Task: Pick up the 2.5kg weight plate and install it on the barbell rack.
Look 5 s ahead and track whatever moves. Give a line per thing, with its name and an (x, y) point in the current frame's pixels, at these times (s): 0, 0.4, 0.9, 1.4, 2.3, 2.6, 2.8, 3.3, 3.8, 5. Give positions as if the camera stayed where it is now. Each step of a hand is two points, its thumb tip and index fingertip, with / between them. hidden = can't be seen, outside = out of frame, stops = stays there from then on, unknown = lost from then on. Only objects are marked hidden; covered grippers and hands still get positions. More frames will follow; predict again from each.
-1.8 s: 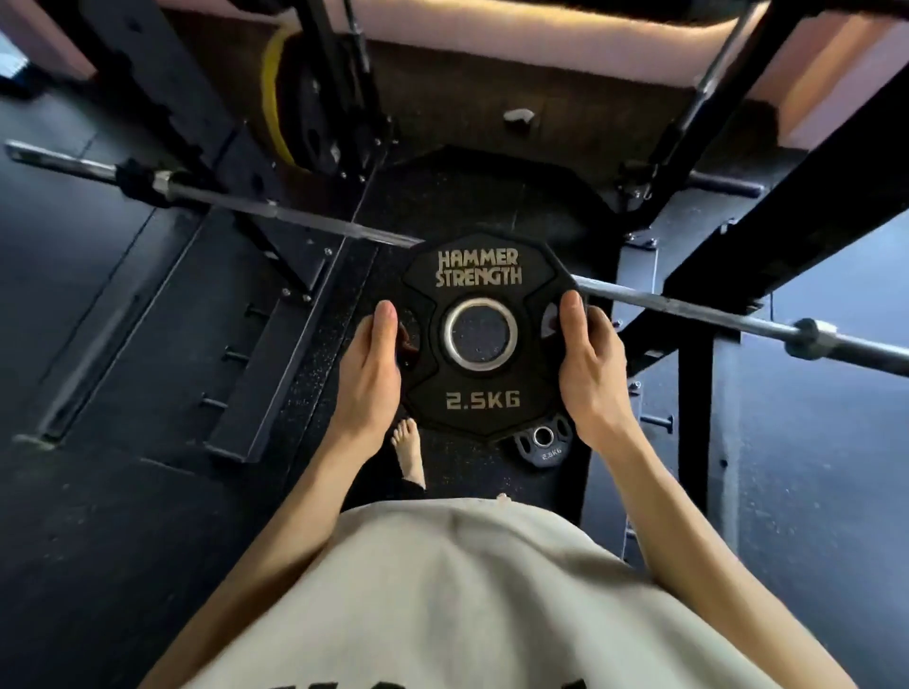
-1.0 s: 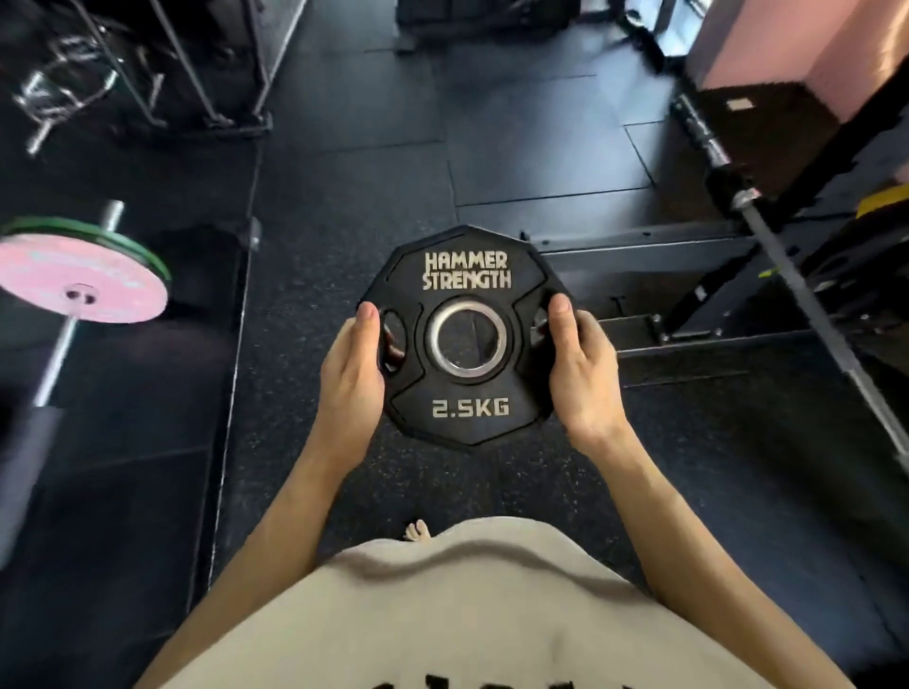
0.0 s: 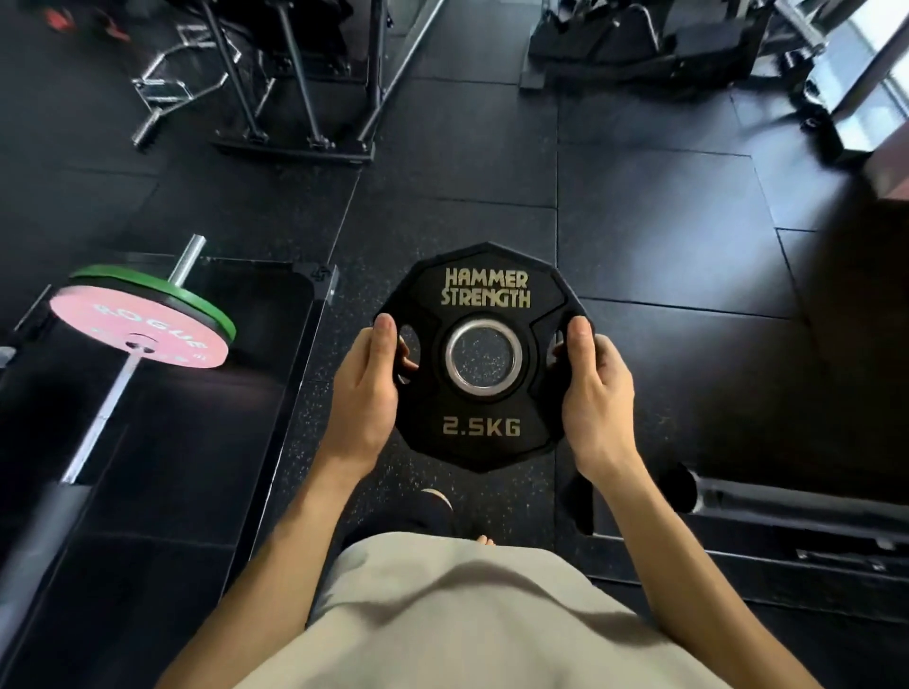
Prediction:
black 2.5kg Hammer Strength weight plate: (483, 357) (506, 151) (595, 11) outside outside outside outside outside outside outside
left hand: (384, 313)/(407, 358) (438, 109)/(450, 155) outside/(558, 4) outside outside outside outside outside outside outside
right hand: (576, 318)/(554, 354) (580, 126)/(561, 156) outside/(637, 16) outside outside outside outside outside outside outside

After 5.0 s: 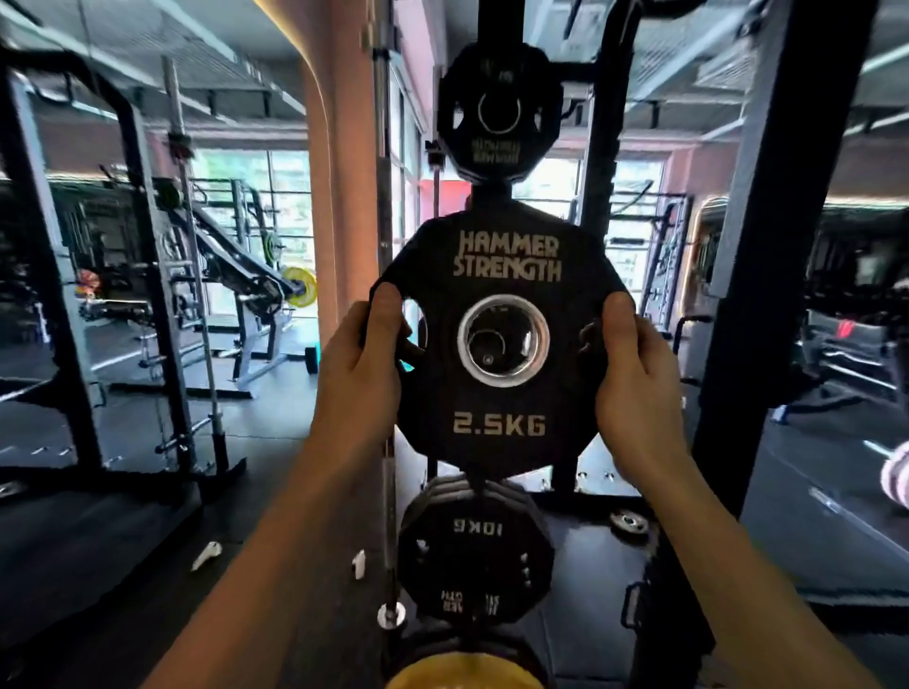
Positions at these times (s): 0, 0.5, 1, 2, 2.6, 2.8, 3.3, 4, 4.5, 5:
black 2.5kg Hammer Strength weight plate: (503, 341) (517, 115) (514, 51) (502, 99) (502, 96) (502, 96) hidden hidden hidden hidden
left hand: (384, 286)/(407, 337) (420, 52)/(438, 110) outside/(452, 51) (449, 60)/(455, 81) (462, 186)/(454, 191) (459, 298)/(454, 304) (421, 600)/(421, 612) outside outside outside
right hand: (615, 299)/(578, 336) (615, 60)/(581, 103) (594, 6)/(570, 45) (555, 62)/(543, 92) (553, 163)/(548, 192) (545, 268)/(540, 292) (527, 557)/(527, 588) outside unknown

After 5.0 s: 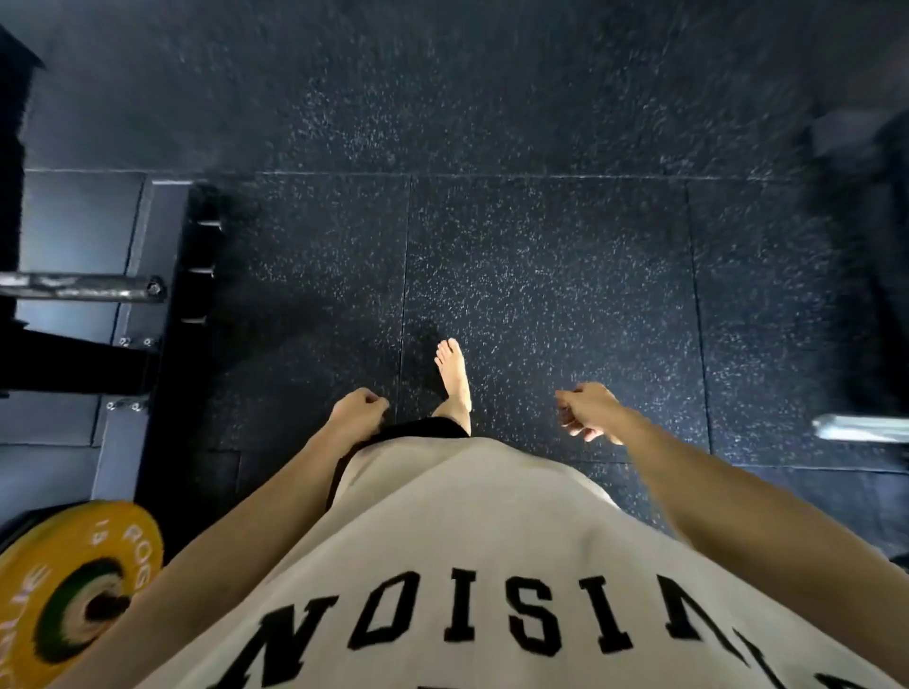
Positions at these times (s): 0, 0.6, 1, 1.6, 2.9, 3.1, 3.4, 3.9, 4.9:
left hand: (385, 401)/(384, 411) (386, 143)/(386, 157) (368, 32)/(369, 36) outside outside outside outside outside outside
right hand: (562, 396)/(562, 410) (539, 120)/(540, 134) outside outside outside outside outside outside outside

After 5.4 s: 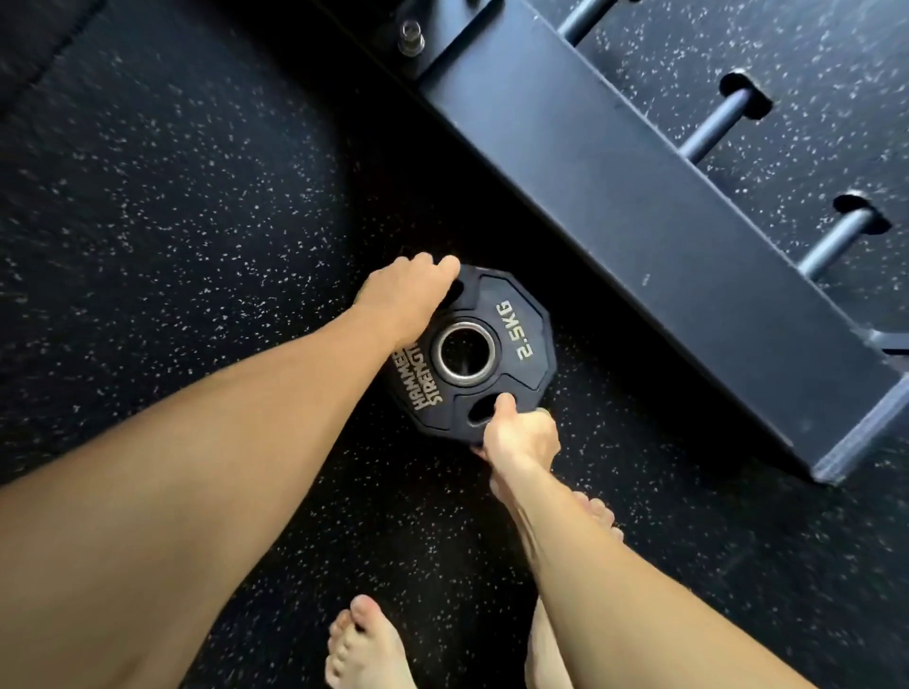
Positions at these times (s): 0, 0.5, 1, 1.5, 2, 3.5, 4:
black 2.5kg Hammer Strength weight plate: (466, 352) (454, 452) hidden hidden hidden hidden hidden
left hand: (415, 291)/(441, 266) (363, 443)/(358, 423) unknown
right hand: (501, 398)/(506, 418) (549, 447)/(572, 436) unknown

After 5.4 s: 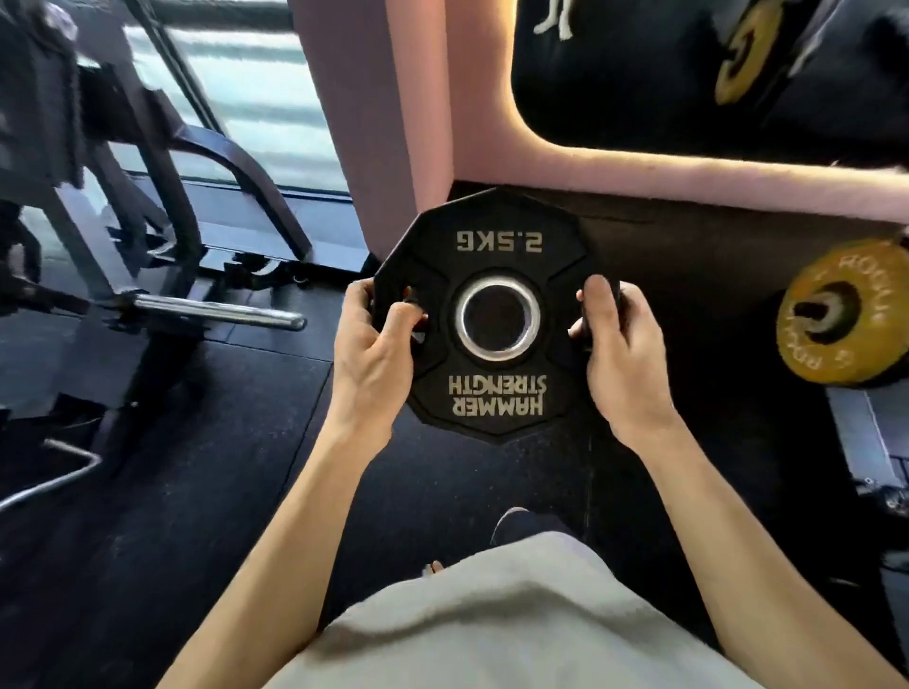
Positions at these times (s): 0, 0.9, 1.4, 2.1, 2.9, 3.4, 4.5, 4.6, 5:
black 2.5kg Hammer Strength weight plate: (497, 317) (615, 13) outside outside outside hidden hidden hidden hidden
left hand: (413, 301)/(411, 293) outside outside outside outside unknown
right hand: (595, 280)/(575, 304) outside/(665, 10) outside outside unknown

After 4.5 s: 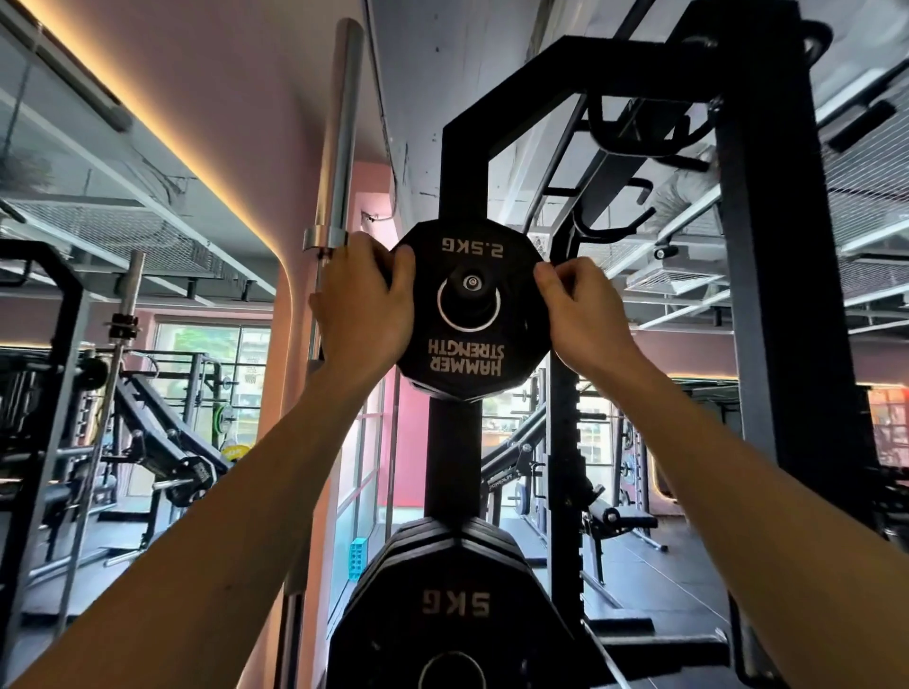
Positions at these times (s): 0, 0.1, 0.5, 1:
left hand: (405, 249)/(391, 264) (419, 265)/(406, 284) (425, 287)/(412, 299) (417, 366)/(403, 376)
right hand: (535, 266)/(538, 287) (515, 283)/(518, 313) (498, 299)/(507, 320) (496, 388)/(509, 409)

